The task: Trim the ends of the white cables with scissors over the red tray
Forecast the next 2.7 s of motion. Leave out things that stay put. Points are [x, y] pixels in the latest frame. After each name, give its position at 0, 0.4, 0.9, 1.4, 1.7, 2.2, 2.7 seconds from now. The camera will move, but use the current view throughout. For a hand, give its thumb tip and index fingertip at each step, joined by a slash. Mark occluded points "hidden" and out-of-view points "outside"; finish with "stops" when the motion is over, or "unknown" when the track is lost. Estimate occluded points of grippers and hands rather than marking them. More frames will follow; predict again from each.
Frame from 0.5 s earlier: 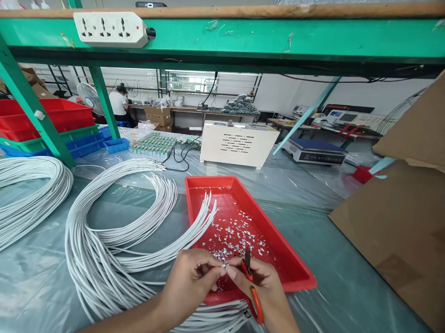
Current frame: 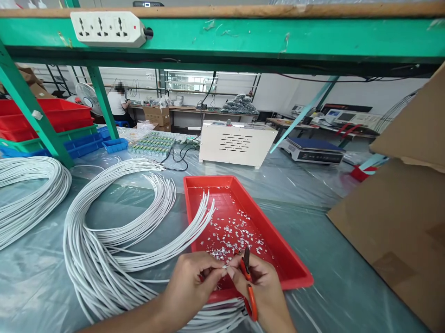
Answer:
orange-handled scissors: [248, 280] [249, 281] [246, 289] [248, 291] [252, 287] [243, 282] [245, 288]
right hand: [224, 268]/[231, 275] [225, 266]/[230, 272] [229, 268]/[227, 279] [233, 271]/[236, 286] [236, 267]/[234, 276] [234, 274]/[230, 269] [231, 277]/[231, 278]

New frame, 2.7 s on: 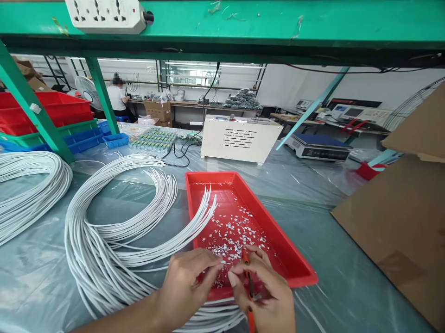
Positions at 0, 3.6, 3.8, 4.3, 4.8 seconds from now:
orange-handled scissors: [248, 287] [242, 288] [235, 293] [232, 294] [240, 286]
white cable: [220, 264] [196, 246] [197, 249] [201, 252] [203, 255]
left hand: [218, 266]/[227, 267] [206, 253]/[209, 276] [208, 258]/[212, 278] [214, 266]/[216, 286] [217, 266]/[224, 285]
right hand: [233, 275]/[233, 277] [224, 279]/[218, 276] [225, 285]/[214, 281] [225, 284]/[221, 292] [221, 282]/[224, 290]

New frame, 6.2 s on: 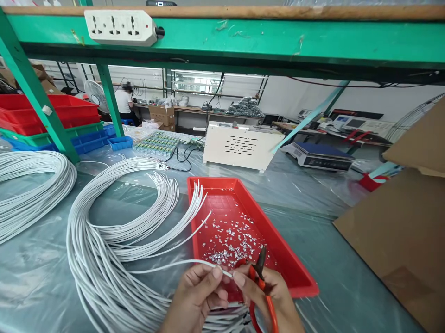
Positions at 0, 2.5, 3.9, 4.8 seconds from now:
white cable: [205, 263] [198, 247] [203, 255] [206, 259]
left hand: [224, 269]/[224, 278] [212, 255]/[208, 274] [219, 265]/[218, 284] [224, 268]/[225, 286]

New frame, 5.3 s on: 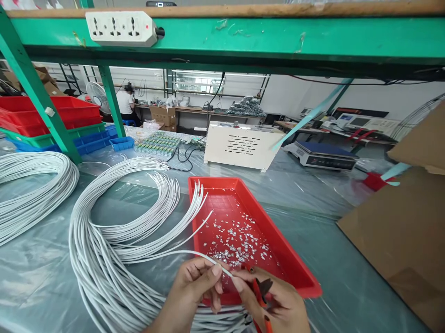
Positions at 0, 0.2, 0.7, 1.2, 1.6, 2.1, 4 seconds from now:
orange-handled scissors: [261, 296] [271, 293] [264, 282] [263, 282] [264, 285] [260, 283] hidden
white cable: [208, 259] [212, 267] [230, 282] [231, 278] [229, 282] [226, 280] [200, 246]
left hand: [222, 264]/[226, 283] [228, 285]/[229, 297] [230, 283]/[234, 286] [231, 280]/[235, 285] [223, 287]/[236, 285] [223, 283]/[231, 280] [209, 254]/[210, 275]
right hand: [236, 283]/[229, 280] [243, 278]/[240, 282] [238, 274]/[245, 298] [235, 276]/[246, 299] [236, 278]/[235, 291] [238, 276]/[235, 291] unknown

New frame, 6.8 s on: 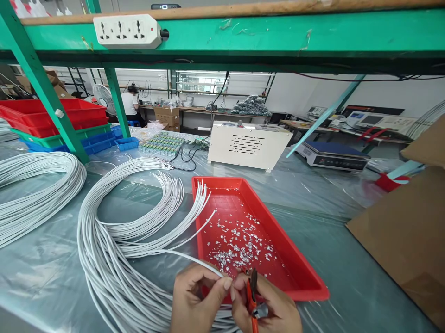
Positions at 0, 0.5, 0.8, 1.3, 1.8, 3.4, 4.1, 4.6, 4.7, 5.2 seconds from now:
orange-handled scissors: [252, 298] [263, 286] [269, 280] [255, 291] [276, 277] [266, 282] [260, 275] [249, 278] [248, 279] [246, 282]
white cable: [210, 268] [208, 259] [209, 256] [211, 262] [225, 282] [199, 306] hidden hidden hidden hidden
white cable: [201, 229] [201, 229] [201, 229] [201, 229] [201, 229] [201, 229] [218, 237] [222, 259] [223, 260] [223, 264]
left hand: [230, 277]/[228, 292] [228, 268]/[222, 285] [225, 261]/[222, 282] [229, 269]/[229, 293] [227, 285]/[230, 292] [194, 303]/[203, 298] [225, 234]/[229, 232] [226, 258]/[228, 264] [226, 260]/[228, 267] [228, 263]/[228, 271]

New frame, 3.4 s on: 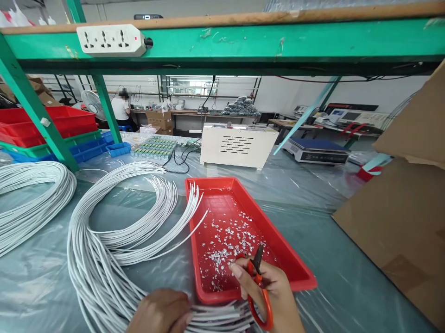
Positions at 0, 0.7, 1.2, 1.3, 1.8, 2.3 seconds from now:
orange-handled scissors: [256, 277] [252, 272] [241, 276] [241, 276] [239, 280] [238, 281]
white cable: [193, 232] [210, 237] [213, 259] [214, 260] [214, 264] [215, 267]
left hand: [189, 305]/[199, 300] [217, 234]/[222, 232] [218, 258]/[220, 264] [218, 260]/[221, 266] [220, 263]/[221, 270] [219, 267]/[223, 276]
right hand: [232, 265]/[233, 279] [242, 263]/[241, 261] [227, 267]/[249, 286] [226, 268]/[248, 287] [222, 270]/[246, 289] [225, 272]/[244, 290]

